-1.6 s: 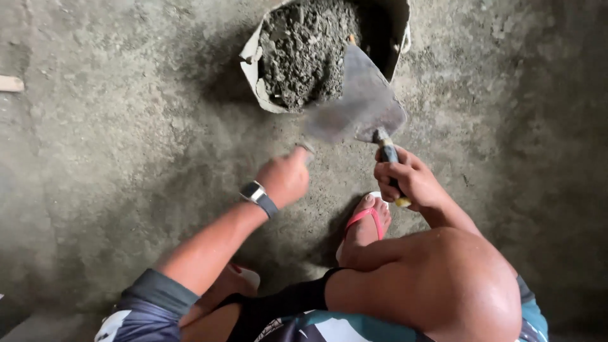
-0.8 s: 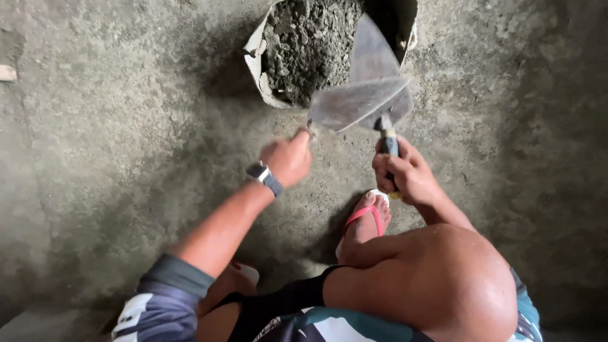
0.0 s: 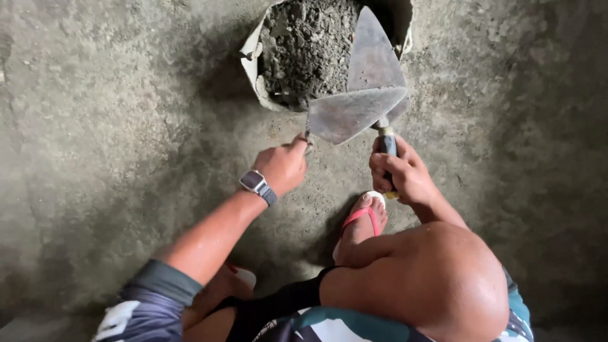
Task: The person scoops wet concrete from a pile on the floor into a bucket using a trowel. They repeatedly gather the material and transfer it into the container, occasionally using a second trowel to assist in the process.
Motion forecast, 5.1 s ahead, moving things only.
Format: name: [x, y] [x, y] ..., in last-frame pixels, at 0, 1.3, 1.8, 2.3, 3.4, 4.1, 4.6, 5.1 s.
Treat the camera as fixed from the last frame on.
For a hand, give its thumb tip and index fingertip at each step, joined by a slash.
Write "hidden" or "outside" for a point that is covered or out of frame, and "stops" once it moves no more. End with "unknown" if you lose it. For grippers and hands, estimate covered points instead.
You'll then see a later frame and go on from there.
trowel with light wooden handle: [337, 117] [307, 107] [309, 106] [313, 118] [313, 104] [314, 104] [329, 77] [333, 105]
trowel with black and yellow handle: [377, 84] [363, 113] [373, 107] [366, 106] [392, 85] [358, 112] [365, 113] [428, 78]
left hand: [300, 153]/[302, 138] [311, 152]/[311, 146] [314, 154]/[312, 148] [322, 161]/[317, 158] [323, 154]/[319, 151] [320, 151]/[317, 147] [289, 124]/[289, 110] [288, 131]/[292, 119]
right hand: [373, 157]/[373, 155] [371, 159]/[385, 153] [376, 152]/[389, 148] [367, 161]/[381, 153] [383, 135]/[396, 137] [384, 150]/[398, 150] [377, 157]/[388, 156] [406, 135]/[419, 140]

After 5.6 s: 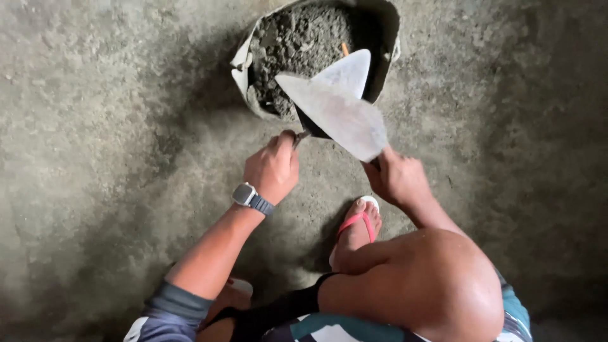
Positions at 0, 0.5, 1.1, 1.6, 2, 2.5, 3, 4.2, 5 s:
trowel with light wooden handle: [328, 95] [300, 136] [294, 166] [301, 158] [297, 153] [312, 167] [312, 173] [186, 196] [174, 190]
trowel with black and yellow handle: [350, 123] [458, 112] [378, 157] [393, 148] [380, 132] [478, 196] hidden hidden [459, 214]
left hand: [295, 149]/[291, 133] [298, 171]/[294, 166] [286, 184]/[281, 185] [288, 182]/[289, 180] [281, 186]/[277, 183] [294, 188]/[291, 188] [288, 190]/[283, 186] [184, 253]/[180, 251] [161, 247]/[152, 233]
right hand: [377, 157]/[390, 160] [424, 150]/[419, 158] [372, 183]/[378, 187] [366, 180]/[373, 186] [371, 172]/[384, 177] [448, 212]/[474, 216] [438, 165]/[479, 137] [308, 285]/[312, 289] [466, 309]/[409, 280]

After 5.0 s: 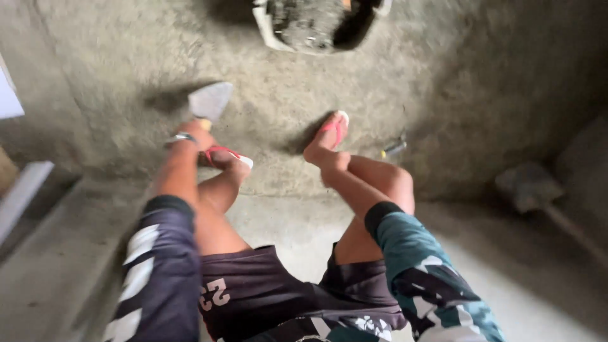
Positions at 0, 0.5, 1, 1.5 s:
trowel with light wooden handle: [208, 105] [371, 115] [387, 106] [387, 106]
left hand: [214, 143]/[204, 134] [374, 134]/[366, 123] [354, 33]/[355, 34] outside
right hand: [323, 177]/[320, 171] [378, 226]/[381, 229] [378, 186]/[377, 188] [282, 128]/[281, 139]

